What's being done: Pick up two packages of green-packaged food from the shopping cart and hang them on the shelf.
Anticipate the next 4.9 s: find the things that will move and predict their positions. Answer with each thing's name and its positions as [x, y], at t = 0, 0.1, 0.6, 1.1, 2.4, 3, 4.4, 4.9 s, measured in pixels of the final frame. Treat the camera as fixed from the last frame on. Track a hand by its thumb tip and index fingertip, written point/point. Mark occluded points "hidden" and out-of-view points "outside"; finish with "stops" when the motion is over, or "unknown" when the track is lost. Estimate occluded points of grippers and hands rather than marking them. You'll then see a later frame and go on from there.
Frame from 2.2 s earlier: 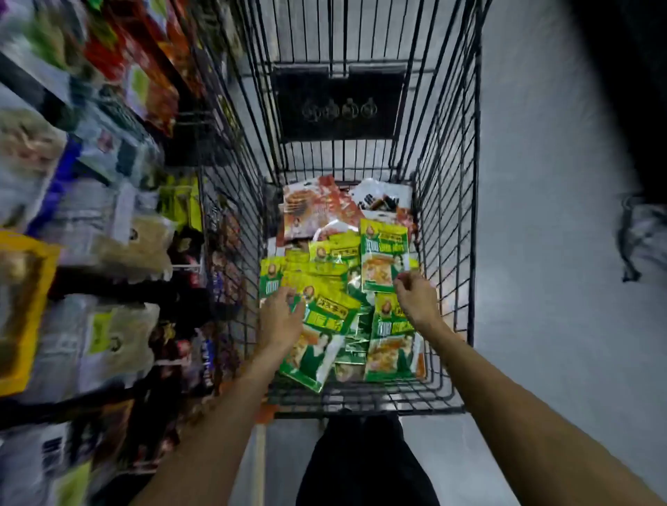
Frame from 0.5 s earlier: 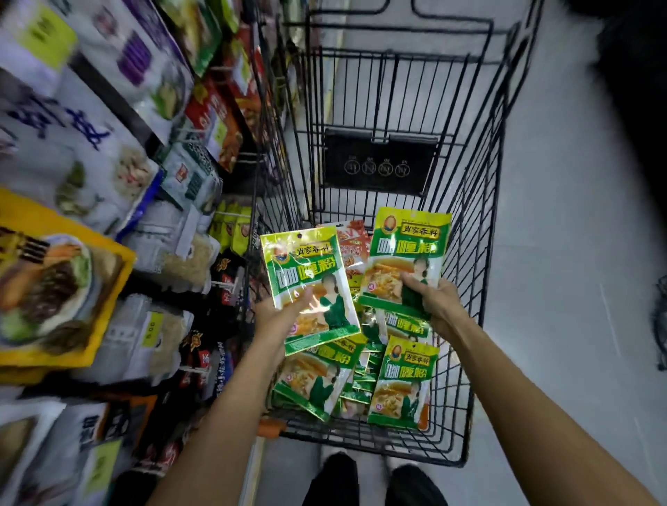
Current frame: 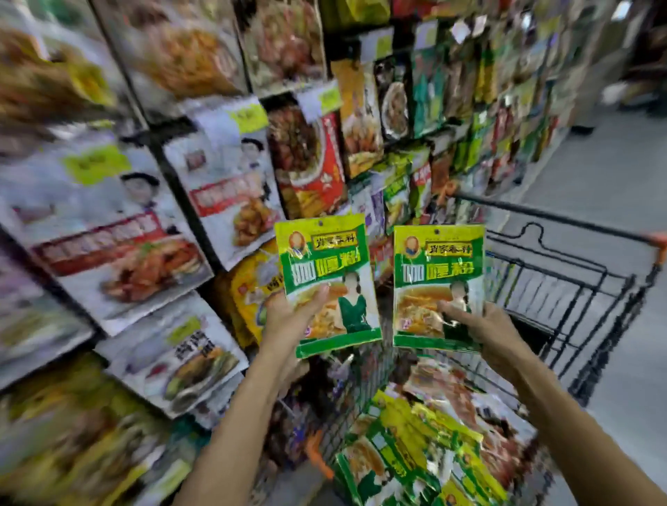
green curry powder packet: [327, 284] [277, 261] outside outside outside outside hidden hidden
green curry powder packet: [439, 287] [409, 256] [133, 158] [21, 82] [12, 36] outside outside outside
left hand: [330, 288]/[323, 273] [282, 264]/[275, 248] outside outside outside outside unknown
right hand: [439, 303]/[453, 313] [411, 277]/[417, 286] [141, 194]/[177, 203] [19, 114]/[82, 143] [37, 73]/[49, 90] outside/[24, 101] outside outside

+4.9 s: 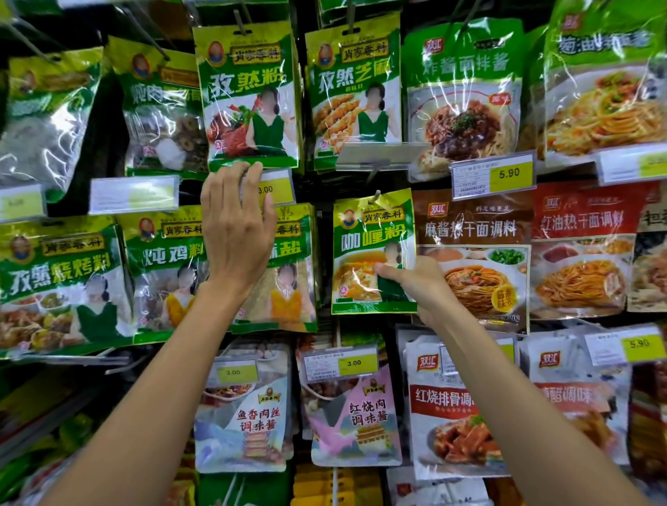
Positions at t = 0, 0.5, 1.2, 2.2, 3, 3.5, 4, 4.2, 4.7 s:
green curry powder packet: hidden hidden hidden outside outside outside outside outside [600, 399]
left hand: [262, 189]/[248, 165] [260, 191]/[249, 165] [481, 405]/[480, 409] outside outside outside outside outside [579, 405]/[581, 401]
right hand: [373, 262]/[386, 273] [373, 254]/[388, 264] [572, 455]/[559, 454] unknown

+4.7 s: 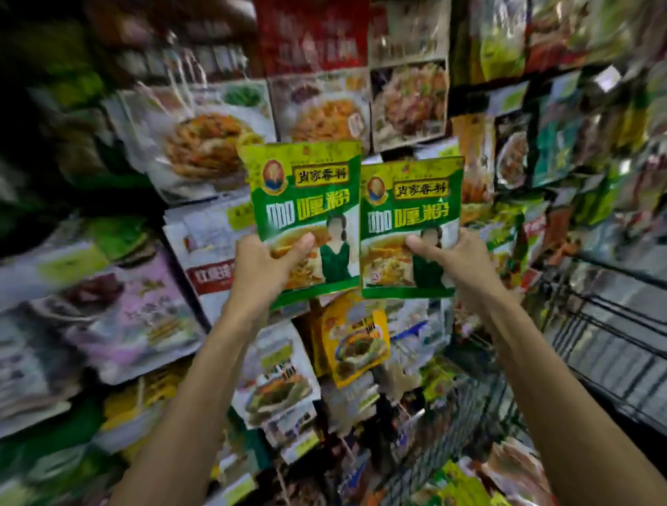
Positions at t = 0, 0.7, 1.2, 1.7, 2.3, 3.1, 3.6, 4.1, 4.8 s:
green curry powder packet: [307, 221] outside outside outside outside outside [57, 133] [62, 105] [72, 115]
green curry powder packet: [410, 227] [95, 85] [55, 116] [50, 102] [81, 116] [33, 88] hidden hidden hidden
left hand: [314, 235]/[310, 230] outside outside outside outside outside outside outside outside
right hand: [405, 234]/[432, 248] [85, 91]/[92, 85] [55, 112]/[73, 122] [48, 95]/[73, 111] [70, 102]/[123, 112] [18, 67]/[35, 72] [78, 112]/[81, 133] [79, 86]/[84, 110] [85, 101]/[99, 121]

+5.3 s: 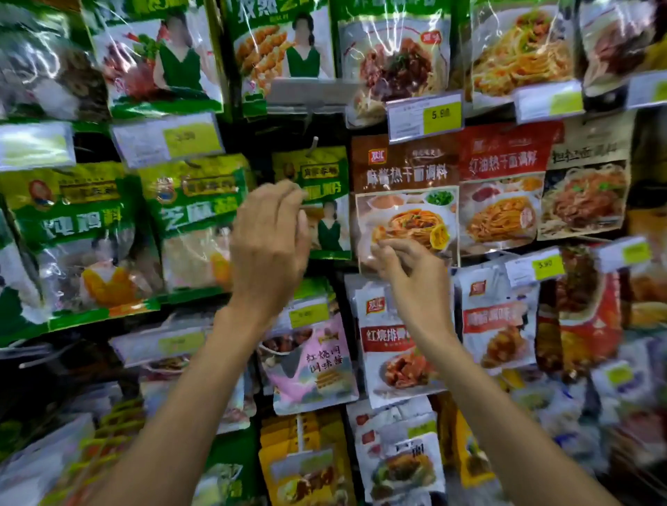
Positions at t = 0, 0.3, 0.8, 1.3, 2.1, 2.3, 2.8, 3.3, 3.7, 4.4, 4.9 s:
green curry powder packet: hidden hidden outside outside outside outside outside [513, 311] [337, 237] [209, 212] [206, 209]
green curry powder packet: hidden hidden outside outside outside outside outside outside [466, 236] [329, 201] [322, 205]
left hand: [295, 207]/[295, 192] [493, 401]/[502, 413] outside outside outside outside outside [524, 326]/[511, 304] [350, 248]/[338, 233] [221, 216]/[210, 210] [218, 214]/[204, 206]
right hand: [384, 246]/[376, 242] [592, 455]/[574, 464] outside outside outside outside outside outside [479, 250]/[487, 264] [342, 206]/[339, 212] [329, 208]/[333, 220]

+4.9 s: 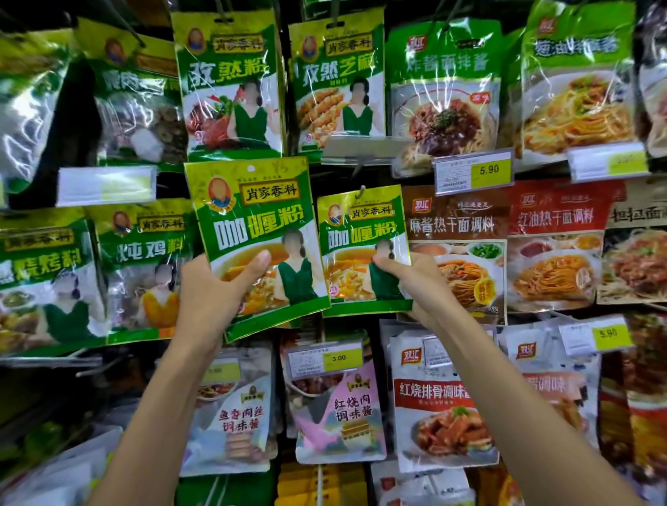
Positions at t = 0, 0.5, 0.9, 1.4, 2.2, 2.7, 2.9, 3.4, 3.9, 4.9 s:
green curry powder packet: [258, 247] [270, 254] [331, 269] [368, 266] [370, 256] [357, 249] stops
green curry powder packet: [365, 250] [358, 245] [384, 226] hidden hidden hidden hidden hidden hidden hidden
left hand: [270, 255]/[258, 246] [278, 263]/[267, 247] [334, 276]/[324, 277] [264, 202]/[263, 199] [256, 181]/[236, 156] [256, 182]/[238, 154] [264, 189]/[249, 155] outside outside outside
right hand: [372, 254]/[375, 265] [368, 257]/[374, 275] [369, 252]/[355, 263] [383, 259]/[378, 265] [381, 247]/[383, 257] [366, 240]/[370, 256] [381, 255]/[386, 248] outside outside unknown

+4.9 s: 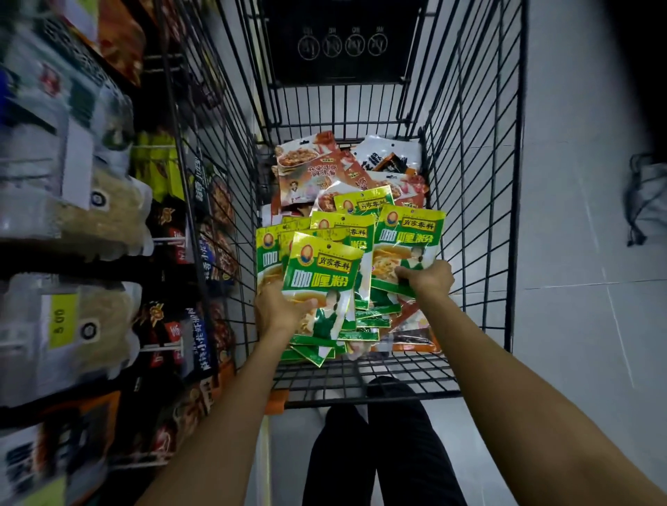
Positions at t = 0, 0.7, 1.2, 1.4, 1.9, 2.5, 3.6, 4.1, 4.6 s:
green curry powder packet: [318, 289] [213, 188] hidden hidden hidden hidden hidden hidden hidden
green curry powder packet: [404, 250] [401, 125] hidden hidden hidden hidden hidden hidden hidden
left hand: [316, 300]/[296, 290] [227, 186]/[200, 175] unknown
right hand: [395, 267]/[417, 273] [410, 153]/[409, 159] unknown

